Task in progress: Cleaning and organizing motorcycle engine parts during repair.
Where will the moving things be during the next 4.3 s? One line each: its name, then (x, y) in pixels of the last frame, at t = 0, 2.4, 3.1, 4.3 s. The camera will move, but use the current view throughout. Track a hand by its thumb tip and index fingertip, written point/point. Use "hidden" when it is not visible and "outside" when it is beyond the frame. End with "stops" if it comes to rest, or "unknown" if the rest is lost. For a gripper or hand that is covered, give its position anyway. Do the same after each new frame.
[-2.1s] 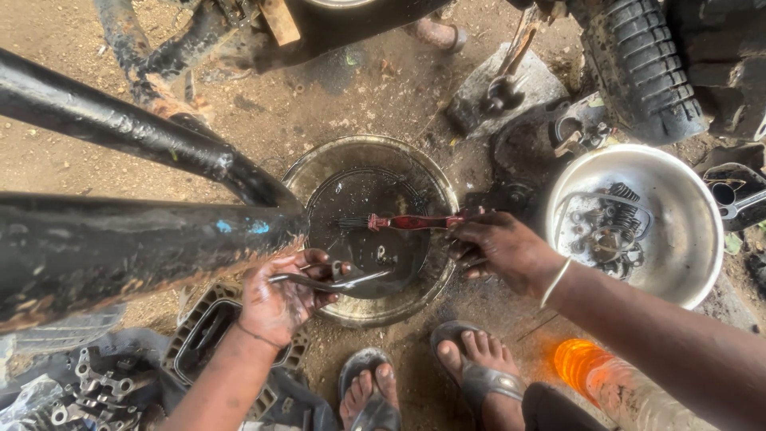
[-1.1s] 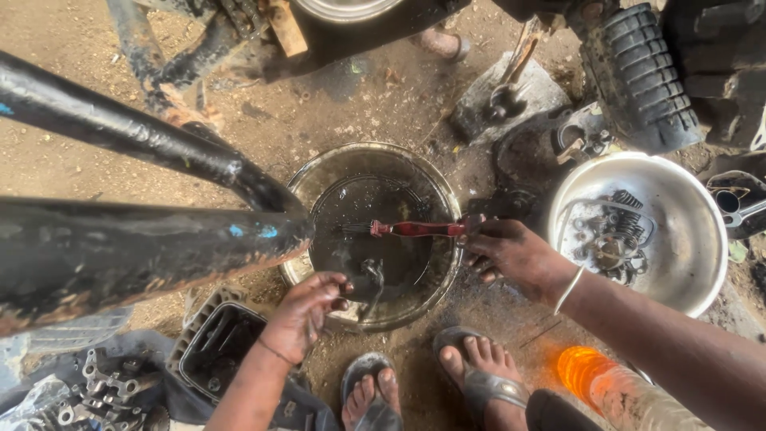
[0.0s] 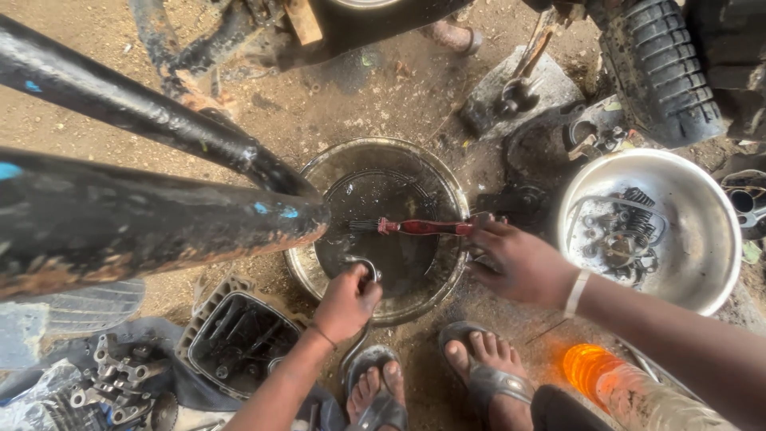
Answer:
plastic bottle of orange fuel with green cap: (630, 395) (627, 264) (685, 268) (679, 266)
bent metal oil pipe: (363, 326) (387, 245) (384, 258) (356, 269)
left hand: (378, 290)/(377, 292) (379, 205)/(394, 210) (381, 218)/(373, 184) (321, 213)/(335, 218)
right hand: (469, 271)/(471, 247) (600, 376)/(597, 363) (598, 305)/(610, 298) (692, 272)/(626, 224)

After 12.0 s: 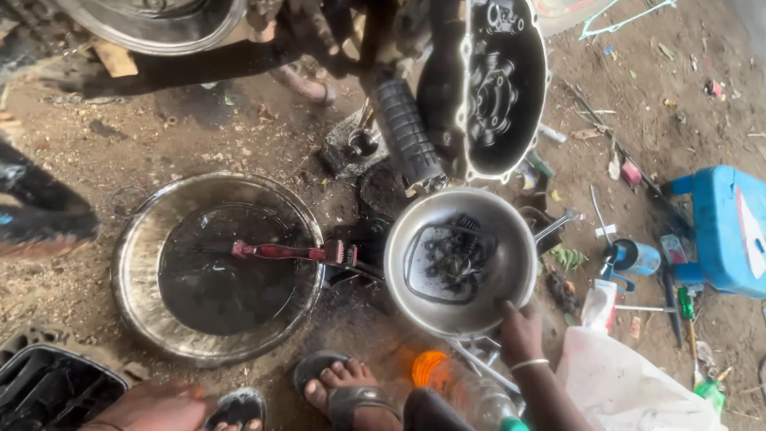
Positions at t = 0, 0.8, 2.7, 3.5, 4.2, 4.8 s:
plastic bottle of orange fuel with green cap: (464, 389) (464, 389) hidden (287, 425) outside outside
shiny steel parts bowl: (460, 262) (418, 283) (446, 315) stops
handful of small metal engine parts: hidden (404, 280) (210, 322) (215, 310) (236, 325) (212, 332)
right hand: (503, 300)/(500, 305) (465, 307)/(459, 319) unknown

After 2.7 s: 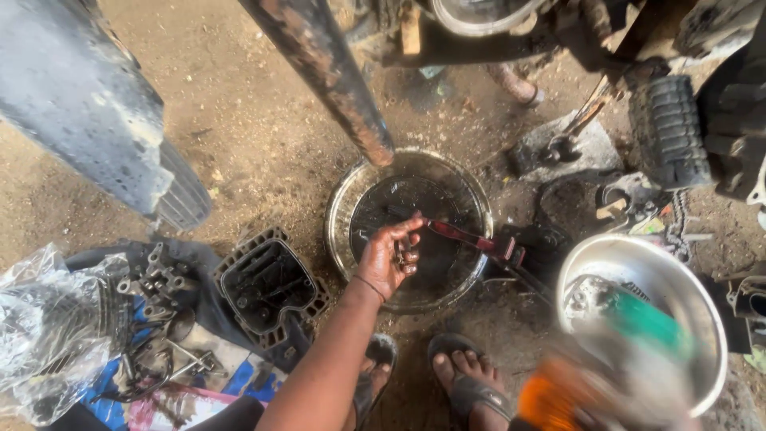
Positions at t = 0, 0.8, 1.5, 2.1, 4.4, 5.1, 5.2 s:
plastic bottle of orange fuel with green cap: hidden (484, 345) (491, 359) (494, 354) hidden (547, 418) (553, 419)
handful of small metal engine parts: (401, 250) (402, 244) (405, 265) (401, 259) hidden hidden hidden
left hand: (401, 224)/(417, 225) (406, 222)/(415, 227) (407, 250)/(409, 236) (397, 233)/(422, 235) (244, 282)/(257, 281) (584, 328)/(600, 319) (598, 328)/(611, 322)

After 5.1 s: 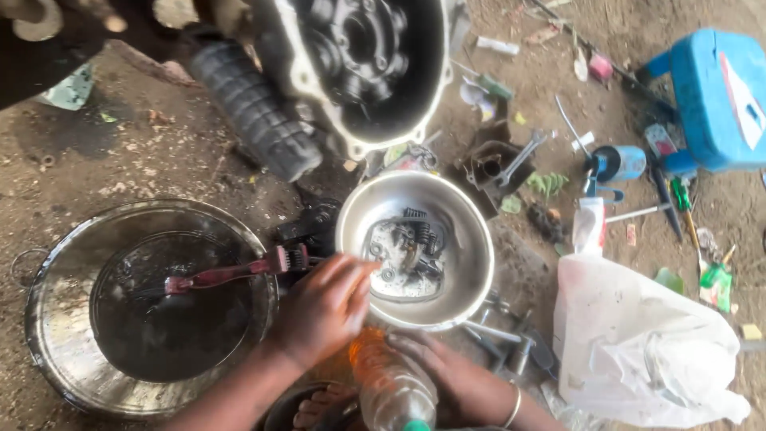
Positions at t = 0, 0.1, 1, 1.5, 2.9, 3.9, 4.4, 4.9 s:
plastic bottle of orange fuel with green cap: (390, 383) (393, 383) (391, 403) stops
short dark metal shaft piece: (410, 254) (410, 254) (401, 253) (273, 318) outside (356, 313) (500, 310) hidden
left hand: (366, 284)/(372, 266) (380, 272)/(387, 257) (240, 319)/(241, 307) outside/(168, 409) (84, 364)/(78, 385) (147, 396)/(161, 383) (303, 283)/(308, 277) (274, 304)/(285, 299)
right hand: (421, 418)/(394, 340) (429, 411)/(396, 344) (421, 269)/(407, 261) (330, 298)/(321, 279) (237, 414)/(235, 393) (387, 286)/(380, 283) (477, 307)/(476, 284) (442, 239)/(438, 241)

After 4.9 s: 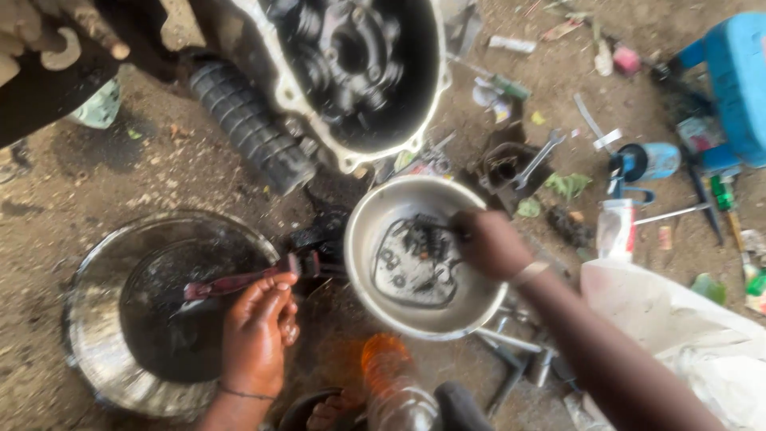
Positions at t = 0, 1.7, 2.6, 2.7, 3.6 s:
shiny steel parts bowl: (426, 257) (426, 257) (445, 253) (422, 254) (350, 275)
left hand: (285, 289)/(295, 284) outside (300, 300)/(309, 297) (290, 306)/(299, 304) (352, 307)/(344, 307)
right hand: (459, 231)/(454, 233) (448, 253)/(438, 238) (501, 298)/(492, 300) (485, 300)/(476, 297) (431, 299)/(428, 298)

